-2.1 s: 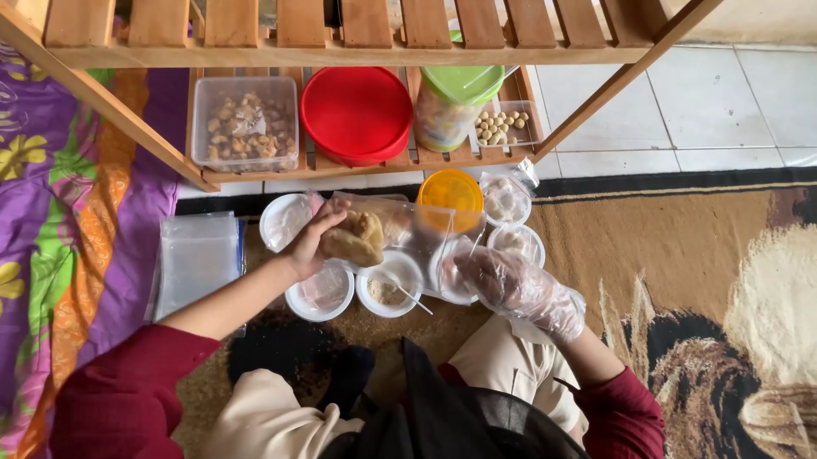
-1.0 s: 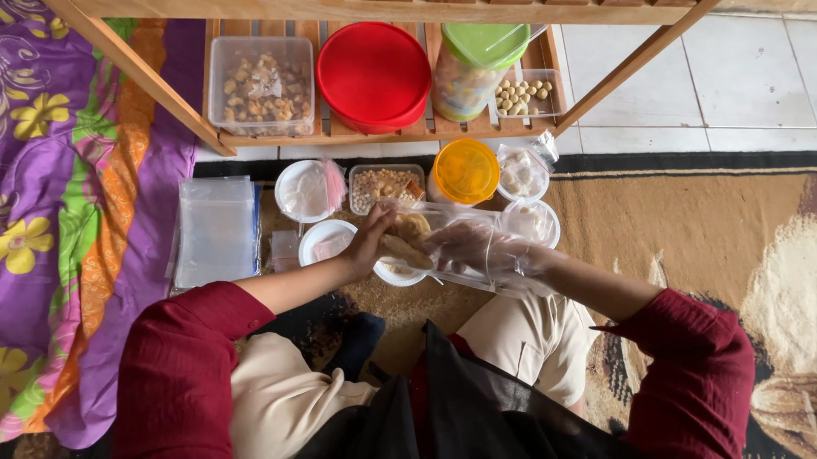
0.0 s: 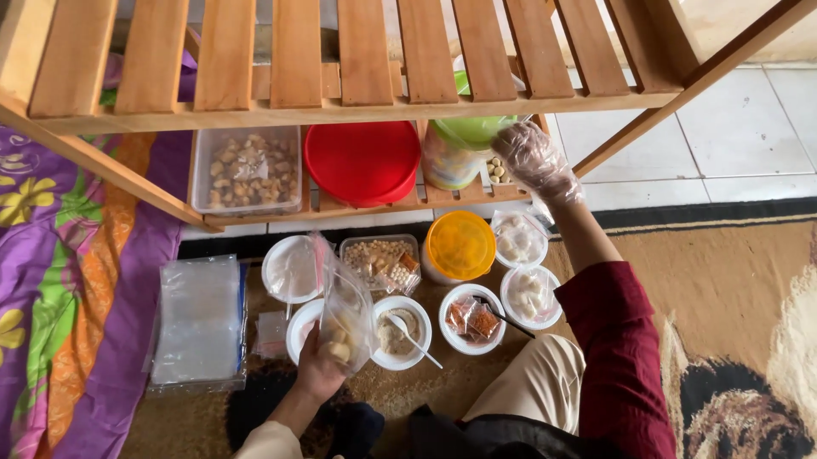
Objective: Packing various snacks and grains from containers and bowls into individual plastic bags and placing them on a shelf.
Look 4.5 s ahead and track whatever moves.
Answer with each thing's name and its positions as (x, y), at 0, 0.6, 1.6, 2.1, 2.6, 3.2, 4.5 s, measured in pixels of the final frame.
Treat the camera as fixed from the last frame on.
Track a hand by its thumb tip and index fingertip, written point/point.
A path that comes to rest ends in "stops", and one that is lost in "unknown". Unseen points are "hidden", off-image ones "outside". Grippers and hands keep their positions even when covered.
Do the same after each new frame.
clear zip bag of snacks: (345, 312) (335, 307) (333, 307) (377, 304) (390, 349) (401, 435) (360, 392)
small clear rectangular lid: (508, 128) (520, 154) (516, 157) stops
left hand: (315, 327)/(339, 326) (313, 321)/(337, 320) (312, 315)/(334, 313) (366, 325)/(399, 305) (372, 351)/(397, 355) (377, 372)/(396, 386) (364, 383)/(375, 378)
right hand: (500, 142)/(493, 143) (522, 169)/(516, 175) (490, 187)/(500, 183) (479, 212)/(515, 180) (406, 276)/(448, 246) (387, 310)/(418, 267) (467, 289)/(455, 269)

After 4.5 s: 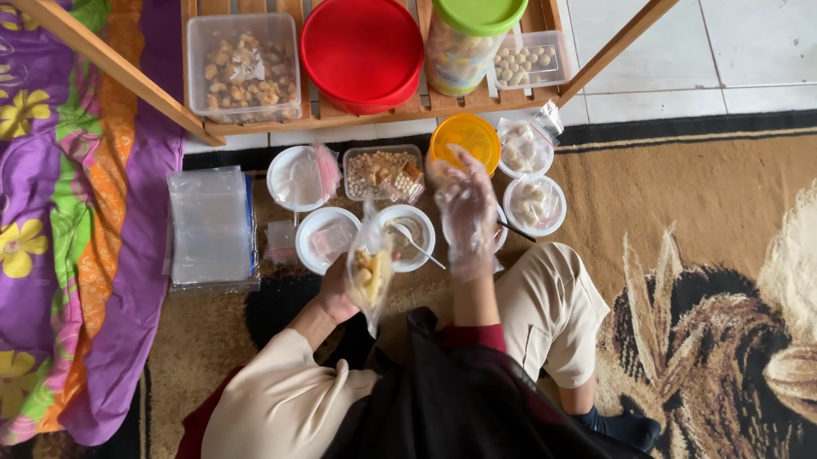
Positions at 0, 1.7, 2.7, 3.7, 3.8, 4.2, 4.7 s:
clear zip bag of snacks: (370, 268) (374, 265) (378, 244) (348, 271) (350, 277) (405, 252) (411, 245)
small packet of white dough balls: (534, 204) (538, 195) (508, 205) (423, 242) (419, 243) (433, 255) (492, 220)
left hand: (374, 259)/(383, 256) (334, 243)/(353, 263) (354, 227)/(372, 246) (382, 245)/(403, 253) (381, 243)/(400, 253) (370, 237)/(385, 252) (350, 236)/(374, 241)
right hand: (474, 168)/(462, 152) (560, 186)/(564, 179) (510, 220)/(501, 199) (454, 215)/(450, 212) (431, 205)/(428, 212) (425, 229)/(433, 232) (487, 213)/(501, 189)

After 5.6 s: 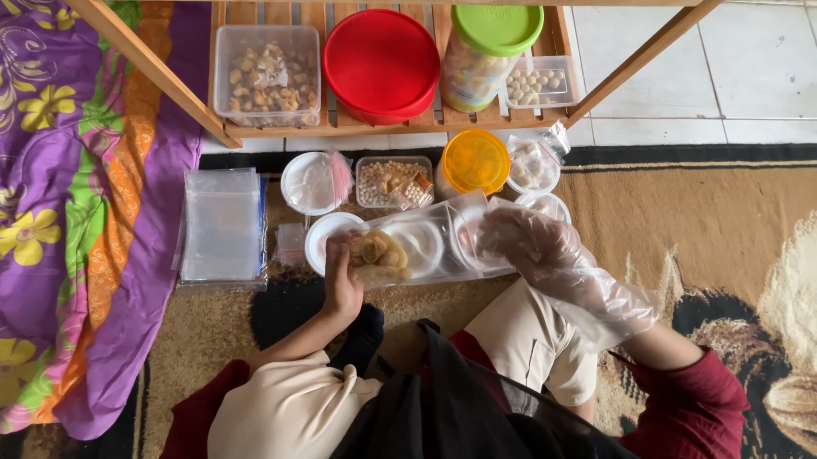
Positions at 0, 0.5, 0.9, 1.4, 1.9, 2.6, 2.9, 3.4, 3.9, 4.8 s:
clear zip bag of snacks: (411, 247) (421, 259) (433, 266) (439, 265) (441, 257) (428, 250) (369, 226) (315, 219) (321, 216) (375, 235)
small packet of white dough balls: (498, 233) (456, 254) (440, 260) (440, 254) (434, 239) hidden hidden hidden hidden hidden
small packet of golden crispy snacks: (400, 182) (400, 182) (400, 182) (400, 182) (400, 182) (400, 182) (399, 181) (397, 180) (395, 179) (460, 167)
left hand: (342, 242)/(348, 241) (362, 242)/(368, 235) (376, 253)/(383, 241) (387, 253)/(395, 242) (374, 236)/(385, 233) (368, 232)/(374, 231) (322, 225)/(341, 230) (293, 222)/(296, 237) (291, 215)/(300, 236) (315, 240)/(318, 236)
right hand: (492, 245)/(489, 229) (479, 260)/(449, 255) (480, 266)/(473, 263) (470, 266)/(467, 260) (491, 250)/(474, 249) (447, 239)/(422, 237) (433, 209)/(390, 190) (390, 180)/(391, 167) (378, 191)/(380, 169) (444, 177)/(458, 136)

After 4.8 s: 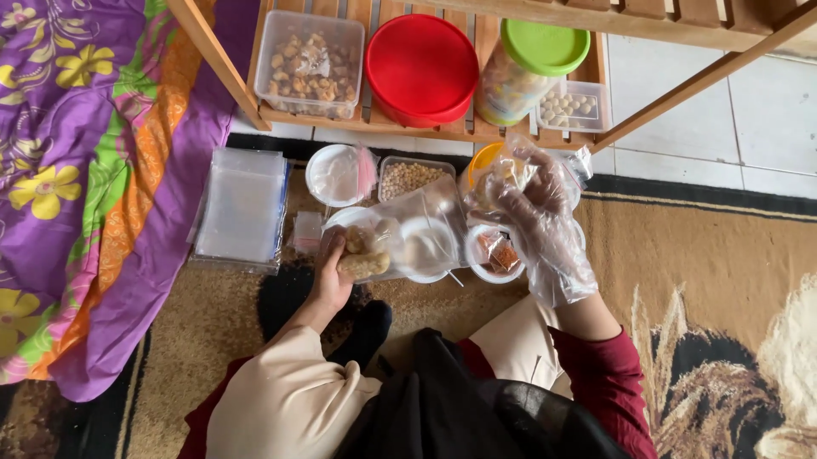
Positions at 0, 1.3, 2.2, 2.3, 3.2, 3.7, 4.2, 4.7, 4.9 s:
clear zip bag of snacks: (398, 237) (437, 267) (430, 254) (432, 260) (429, 257) (428, 254) (347, 218) (359, 216) (362, 216)
small packet of golden crispy snacks: (500, 181) (430, 260) (419, 250) (415, 253) (418, 251) (409, 248) (347, 219) stops
left hand: (339, 234)/(342, 231) (388, 251)/(383, 236) (363, 237)/(361, 229) (367, 241)/(365, 231) (369, 235)/(369, 230) (370, 235)/(370, 230) (306, 220)/(320, 220) stops
right hand: (496, 188)/(511, 151) (460, 259)/(440, 248) (462, 238)/(442, 244) (452, 237)/(432, 243) (449, 261)/(434, 258) (441, 252)/(432, 258) (466, 171)/(452, 167) (422, 208)/(443, 195) (426, 195)/(438, 201)

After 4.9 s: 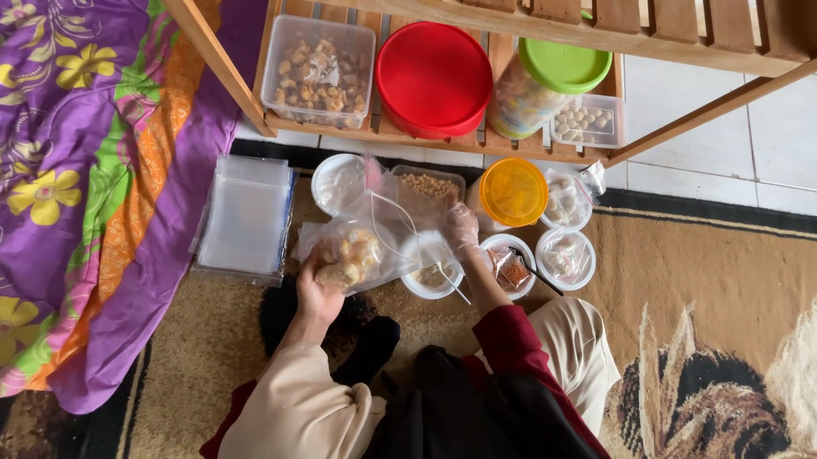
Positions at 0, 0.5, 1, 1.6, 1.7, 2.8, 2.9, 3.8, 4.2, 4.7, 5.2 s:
clear zip bag of snacks: (370, 237) (389, 250) (415, 272) (439, 290) (440, 291) (411, 229) (404, 238) (342, 211) (346, 216) (356, 217) (358, 221)
small packet of golden crispy snacks: (361, 244) (380, 252) (408, 269) (432, 279) (433, 280) (409, 221) (395, 229) hidden hidden (348, 219) (351, 222)
small packet of white bead crackers: (449, 214) (508, 202) (491, 276) (469, 306) (467, 307) (416, 245) (403, 250) (337, 231) (349, 233) (361, 233) (365, 236)
small packet of red-brown seasoning: (461, 212) (461, 212) (461, 212) (461, 212) (461, 212) hidden hidden hidden (451, 205) (452, 205) (446, 201)
left hand: (314, 240)/(329, 248) (333, 247)/(333, 245) (360, 253)/(360, 250) (384, 255)/(382, 251) (384, 255)/(383, 251) (367, 182)/(378, 192) (355, 194)/(367, 209) (289, 214)/(301, 225) (299, 210)/(304, 235) (308, 215)/(312, 241) (313, 214)/(321, 236)
right hand: (434, 209)/(446, 214) (503, 218)/(511, 188) (484, 286)/(480, 275) (480, 313)/(446, 308) (479, 317)/(443, 310) (590, 220)/(576, 202) (549, 235)/(515, 206) (431, 199)/(440, 203) (432, 197)/(435, 202) (445, 187)/(445, 187) (451, 191)/(459, 189)

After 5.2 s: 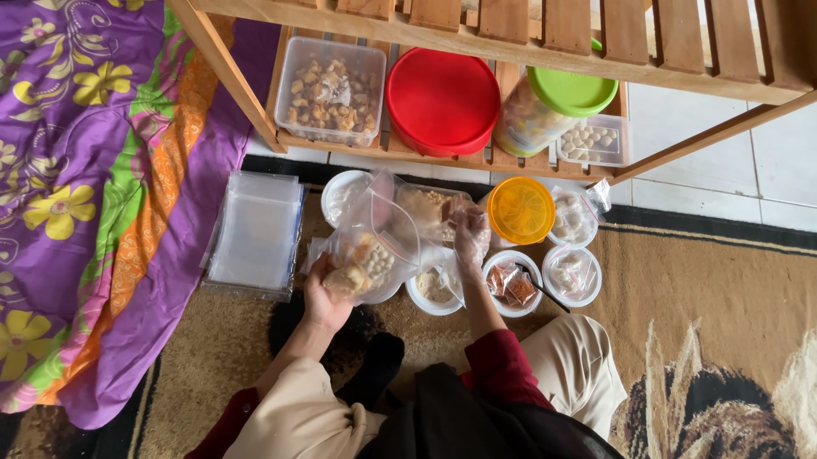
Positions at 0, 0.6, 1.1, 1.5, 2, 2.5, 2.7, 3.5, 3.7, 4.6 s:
clear zip bag of snacks: (370, 245) (399, 263) (409, 277) (418, 278) (419, 278) (426, 279) (432, 283) (437, 284) (436, 284) (437, 292)
small packet of golden crispy snacks: (364, 246) (391, 258) (403, 271) (413, 271) (413, 271) (420, 273) (425, 275) (431, 275) (431, 275) (433, 283)
small packet of white bead crackers: (378, 260) (412, 274) (425, 285) (433, 285) (433, 286) (437, 288) hidden hidden hidden hidden
small packet of red-brown seasoning: (453, 219) (487, 244) (472, 280) (466, 277) (472, 292) (467, 288) (462, 300) (460, 293) (456, 291) (452, 302)
left hand: (327, 237)/(335, 260) (342, 253)/(342, 254) (356, 260)/(354, 255) (366, 264)/(362, 250) (364, 255)/(364, 251) (377, 255)/(374, 252) (378, 255)/(378, 254) (378, 258)/(377, 256) stops
right hand: (459, 211)/(467, 209) (515, 257)/(522, 250) (479, 284)/(468, 274) (473, 272)/(455, 268) (482, 297)/(478, 291) (477, 287)/(460, 283) (485, 301)/(460, 292) (450, 294)/(444, 292) (459, 304)/(451, 291) (455, 310)/(449, 303)

